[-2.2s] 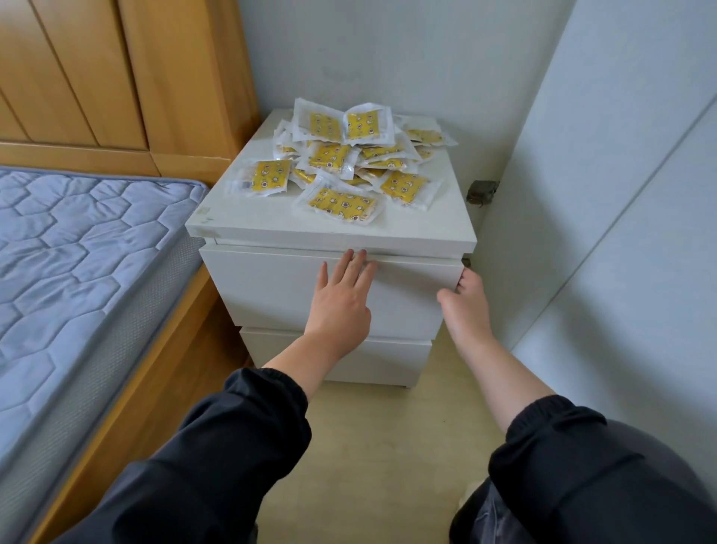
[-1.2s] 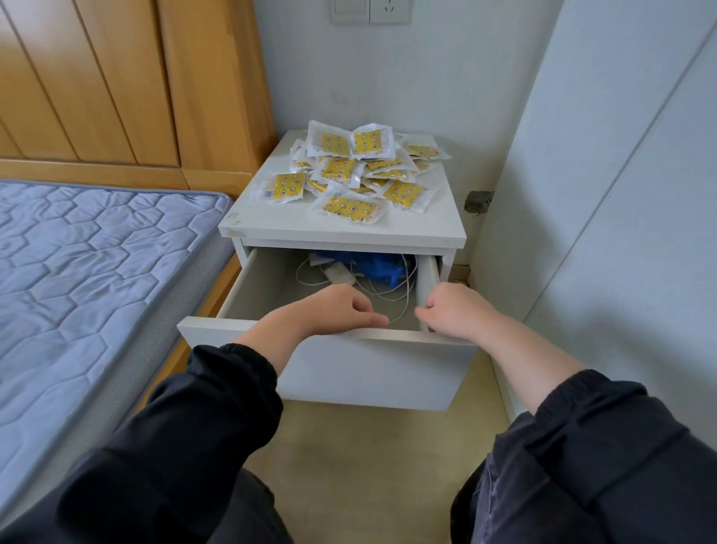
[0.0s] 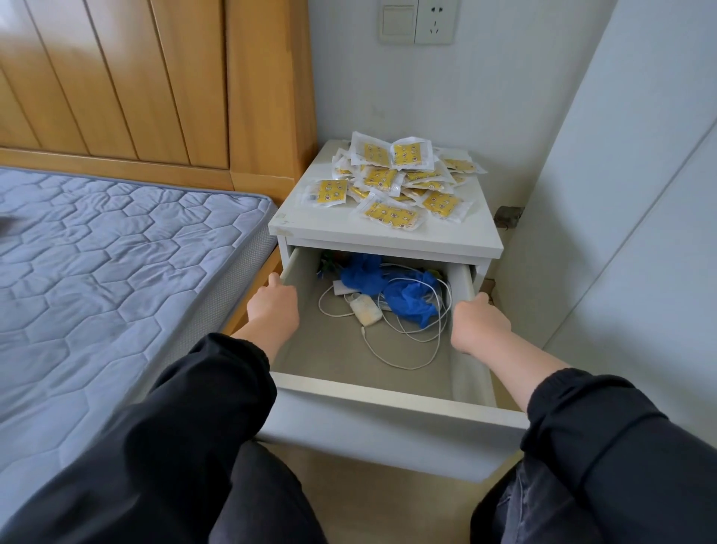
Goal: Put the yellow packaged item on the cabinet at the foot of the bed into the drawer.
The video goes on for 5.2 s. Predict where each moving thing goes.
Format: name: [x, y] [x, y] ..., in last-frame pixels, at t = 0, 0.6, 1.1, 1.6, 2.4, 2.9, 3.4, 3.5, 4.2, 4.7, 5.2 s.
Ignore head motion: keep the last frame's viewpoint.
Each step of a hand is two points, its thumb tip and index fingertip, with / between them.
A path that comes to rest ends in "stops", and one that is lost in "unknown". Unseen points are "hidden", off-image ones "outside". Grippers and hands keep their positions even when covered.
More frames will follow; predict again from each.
white top drawer: [370, 353] [375, 361] [379, 371] stops
yellow packet: [329, 192] [329, 192] [329, 192] [329, 192] [334, 193] [325, 191] [321, 189] [320, 189] [347, 200] [371, 278] [314, 373]
small bunch of yellow packets: [409, 154] [409, 154] [409, 154] [409, 154] [408, 152] [409, 159] [413, 151] [412, 155] [421, 180] [446, 247] [403, 333]
left hand: [281, 309]/[285, 297] [331, 281]/[335, 265] [357, 225]/[366, 207] [343, 188]/[333, 177] [336, 194]/[317, 170] [323, 191]/[285, 160] [317, 191]/[280, 162] [315, 193]/[277, 166] [336, 199]/[328, 179] [357, 270]/[362, 247] [314, 354]/[329, 349]
right hand: [468, 333]/[464, 320] [468, 308]/[458, 308] [432, 218]/[432, 221] [411, 199]/[415, 186] [411, 161]/[432, 147] [414, 168]/[422, 163] [423, 166]/[427, 158] [421, 168]/[426, 159] [437, 197]/[436, 182] [465, 259]/[460, 243] [419, 321]/[410, 312]

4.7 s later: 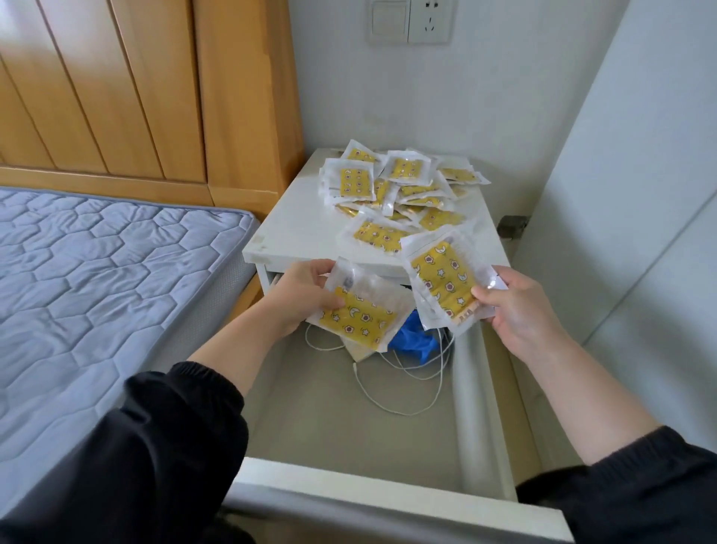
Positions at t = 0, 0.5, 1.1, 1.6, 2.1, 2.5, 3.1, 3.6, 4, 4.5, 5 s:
yellow packet: [361, 312] [296, 421] [280, 442] [273, 449] stops
small bunch of yellow packets: [447, 277] [397, 377] [363, 446] [342, 463] [344, 461] [347, 463] [337, 464] [337, 471] [335, 472] [341, 464] [341, 464]
left hand: [344, 306]/[350, 278] [297, 400]/[315, 393] [280, 427]/[303, 407] [291, 429]/[303, 414] [287, 430]/[300, 415] [289, 428]/[300, 415] [290, 427]/[298, 416] [289, 431]/[297, 417] [288, 430]/[292, 419] [323, 385]/[324, 379] [364, 250]/[374, 244]
right hand: [471, 293]/[463, 274] [418, 362]/[407, 352] [369, 418]/[346, 406] [348, 434]/[360, 413] [344, 435]/[353, 426] [342, 437]/[339, 426] [344, 482]/[369, 492] [330, 444]/[342, 424] [329, 440]/[337, 423] [359, 377]/[356, 379] [428, 259]/[417, 259]

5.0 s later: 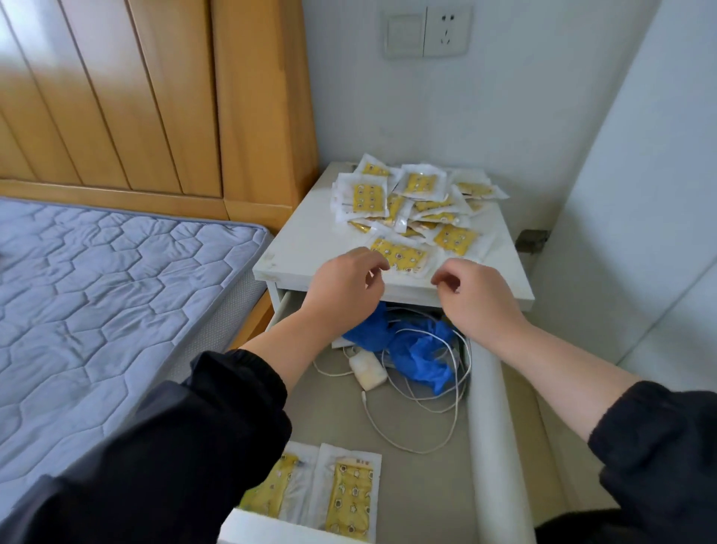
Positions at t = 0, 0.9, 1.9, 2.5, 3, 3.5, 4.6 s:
yellow packet: [366, 197] [367, 198] [331, 207] [339, 208] [340, 221] [332, 220] [348, 225]
yellow packet: hidden hidden [366, 182] [370, 158] [338, 210] [325, 212] [343, 219]
yellow packet: [398, 254] [398, 254] [398, 254] [398, 254] [398, 254] [390, 258] [478, 229]
yellow packet: [455, 239] [455, 239] [455, 239] [455, 239] [455, 239] [455, 239] [481, 245]
left hand: [375, 270]/[385, 264] [339, 203]/[331, 190] [307, 213]/[316, 213] [317, 210]/[326, 200] [342, 214]/[346, 210] [327, 218]/[322, 201] [341, 224]/[334, 209]
right hand: [441, 280]/[430, 279] [405, 199]/[412, 193] [372, 200]/[382, 181] [396, 159]/[390, 169] [377, 212]/[362, 217] [379, 269]/[393, 244] [468, 230]/[483, 225]

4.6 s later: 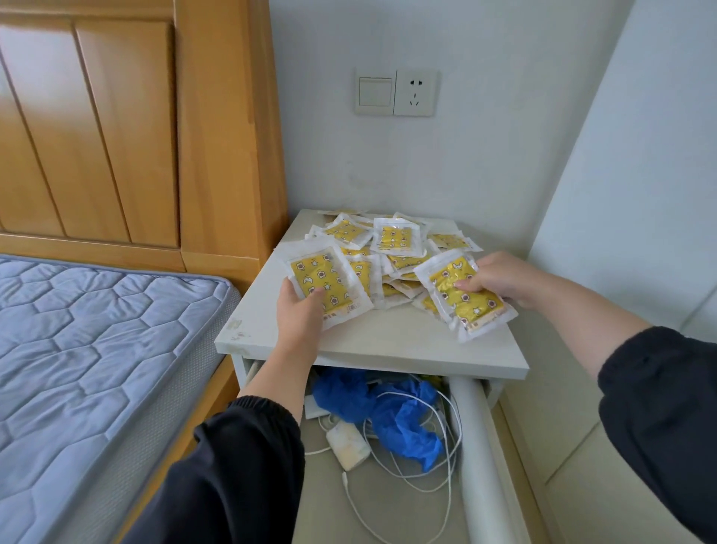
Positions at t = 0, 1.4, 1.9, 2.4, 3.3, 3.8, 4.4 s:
yellow packet: [325, 284] [361, 313] [358, 396] [324, 460] [285, 448] [286, 448] [348, 503]
yellow packet: [320, 279] [358, 309] [355, 390] [323, 457] [284, 446] [285, 446] [347, 500]
yellow packet: [465, 292] [465, 330] [453, 407] [413, 492] outside outside outside
yellow packet: [466, 305] [468, 339] [453, 417] [407, 501] outside outside outside
left hand: [318, 286]/[310, 268] [354, 315]/[353, 292] [347, 394]/[352, 366] [319, 453]/[319, 428] [274, 447]/[271, 402] [280, 447]/[274, 412] [336, 513]/[337, 483]
right hand: [453, 291]/[470, 287] [450, 332]/[458, 318] [440, 402]/[438, 383] [402, 474]/[401, 465] outside outside [360, 476]/[367, 468]

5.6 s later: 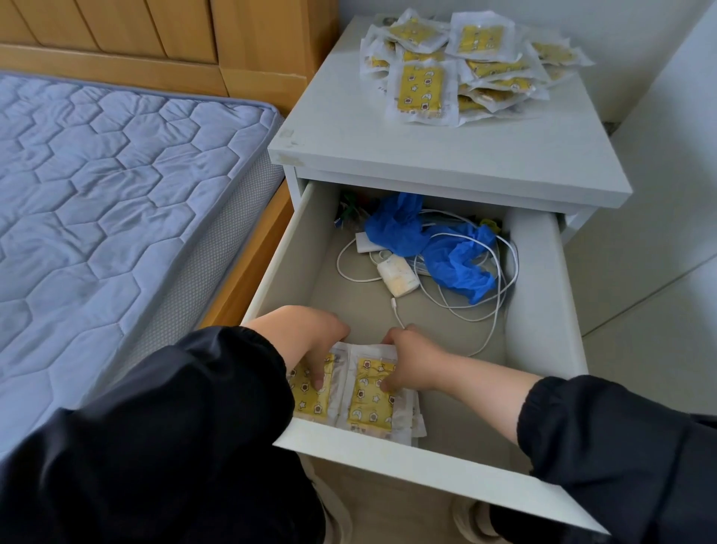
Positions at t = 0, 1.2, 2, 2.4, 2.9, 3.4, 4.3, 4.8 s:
yellow packet: [421, 89] [421, 89] [421, 89] [421, 89] [421, 89] [421, 89] [397, 79] [389, 81]
left hand: [318, 386]/[340, 342] [361, 373]/[366, 354] [370, 349]/[380, 320] [422, 241]/[429, 223] [411, 125]/[405, 84] [425, 88]/[386, 65] [384, 83]/[358, 44] [371, 83]/[360, 47]
right hand: [378, 388]/[383, 342] [375, 405]/[390, 401] [404, 350]/[423, 358] [463, 229]/[455, 227] [517, 115]/[512, 91] [479, 83]/[499, 50] [471, 90]/[485, 64] [465, 84]/[480, 46]

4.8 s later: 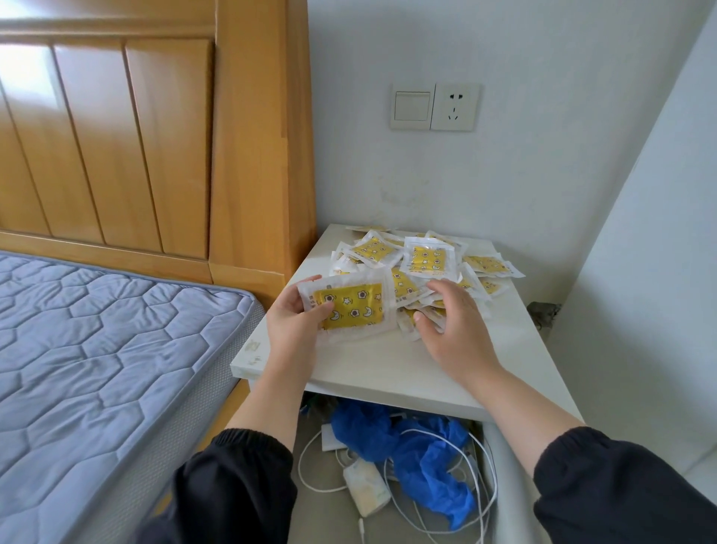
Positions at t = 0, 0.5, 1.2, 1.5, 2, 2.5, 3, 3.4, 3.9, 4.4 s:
yellow packet: [350, 305] [377, 321] [385, 282] [349, 293] [315, 284] [315, 285] [348, 302] [380, 332] [366, 342] [362, 338]
yellow packet: [375, 249] [375, 249] [375, 249] [375, 249] [375, 249] [372, 245] [389, 237] [400, 306] [390, 322] [407, 328]
left hand: [334, 305]/[324, 280] [359, 325]/[354, 281] [360, 294]/[362, 293] [341, 293]/[344, 290] [299, 282]/[311, 276] [300, 283]/[310, 276] [330, 293]/[334, 291] [361, 322]/[371, 320] [375, 317]/[380, 316] [388, 326]/[381, 318]
right hand: [416, 310]/[425, 279] [390, 332]/[409, 285] [396, 294]/[401, 289] [394, 284]/[401, 311] [394, 267]/[407, 240] [401, 256]/[389, 261] [429, 213]/[431, 234] [446, 304]/[422, 309] [440, 340]/[414, 338] [398, 314]/[410, 314]

